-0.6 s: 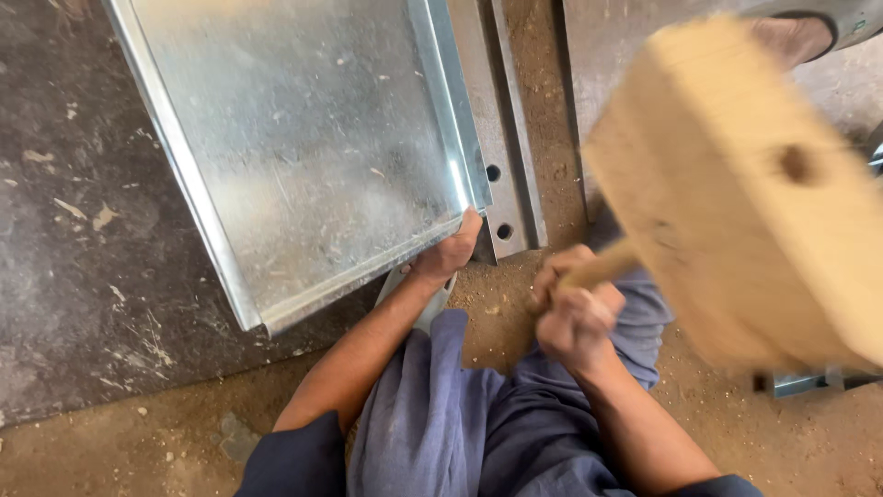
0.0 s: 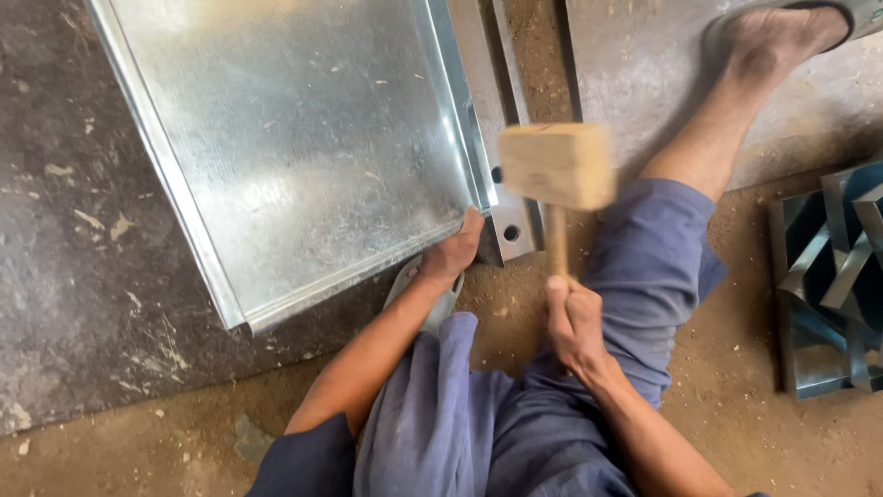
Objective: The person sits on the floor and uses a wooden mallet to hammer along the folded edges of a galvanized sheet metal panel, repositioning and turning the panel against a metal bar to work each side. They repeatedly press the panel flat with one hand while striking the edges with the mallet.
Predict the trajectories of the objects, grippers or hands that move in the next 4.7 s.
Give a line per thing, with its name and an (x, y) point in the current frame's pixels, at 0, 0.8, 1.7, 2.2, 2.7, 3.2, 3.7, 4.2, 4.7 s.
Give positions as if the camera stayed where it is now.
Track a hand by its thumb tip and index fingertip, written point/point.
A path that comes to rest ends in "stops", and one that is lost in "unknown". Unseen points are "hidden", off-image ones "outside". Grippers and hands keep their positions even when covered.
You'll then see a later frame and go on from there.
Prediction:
galvanized sheet metal panel: (292, 117) (315, 146) (345, 102) (343, 86) (343, 91) (345, 93) (328, 112) (315, 106) (316, 109)
wooden mallet: (556, 186) (545, 154) (523, 106) (530, 10) (515, 0) outside (620, 72) outside outside
left hand: (470, 213)/(472, 216) (484, 229)/(480, 230) outside outside outside outside outside outside outside
right hand: (556, 281)/(549, 310) (527, 237)/(540, 265) (483, 188)/(496, 214) (540, 123)/(537, 162) (536, 92)/(536, 132) (522, 90)/(523, 124) (564, 192)/(561, 202) (538, 110)/(534, 142) (564, 72)/(549, 113)

